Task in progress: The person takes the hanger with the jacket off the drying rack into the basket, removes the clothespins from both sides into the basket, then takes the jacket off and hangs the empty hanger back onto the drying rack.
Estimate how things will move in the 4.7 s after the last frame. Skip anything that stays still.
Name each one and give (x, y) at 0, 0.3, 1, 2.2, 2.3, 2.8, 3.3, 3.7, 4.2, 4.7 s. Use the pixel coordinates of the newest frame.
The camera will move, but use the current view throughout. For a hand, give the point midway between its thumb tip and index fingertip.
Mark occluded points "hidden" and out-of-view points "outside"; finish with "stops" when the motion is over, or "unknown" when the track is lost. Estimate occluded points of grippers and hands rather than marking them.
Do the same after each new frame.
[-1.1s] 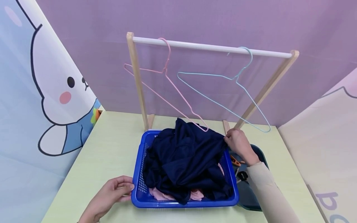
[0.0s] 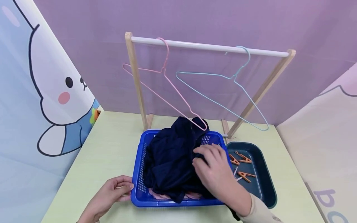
right hand: (193, 162) (179, 179) (183, 178) (204, 132) (205, 132) (207, 136) (202, 168) (194, 189) (186, 155) (163, 131)

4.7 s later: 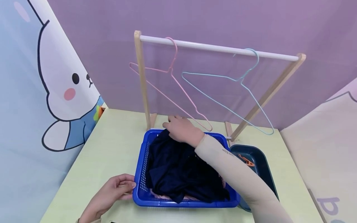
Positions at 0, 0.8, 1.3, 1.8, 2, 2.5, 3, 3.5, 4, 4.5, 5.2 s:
navy blue jacket: (183, 168) (184, 169) (174, 174) (186, 165) (190, 165) (182, 166) (181, 167) (186, 167) stops
right hand: (166, 131) (169, 131) (175, 154) (196, 187) (203, 198) (193, 177) (185, 159) (192, 132) (187, 129) (198, 139) (198, 179)

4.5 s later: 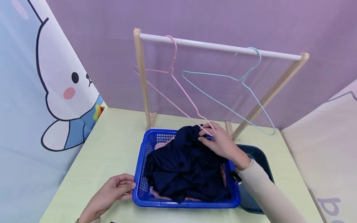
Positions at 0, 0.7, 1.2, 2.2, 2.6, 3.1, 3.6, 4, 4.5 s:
navy blue jacket: (187, 167) (186, 168) (185, 167) (179, 165) (179, 166) (191, 163) (188, 164) (189, 162) (190, 160)
right hand: (198, 138) (198, 179) (196, 162) (178, 155) (180, 154) (150, 169) (154, 177) (159, 177) (160, 174)

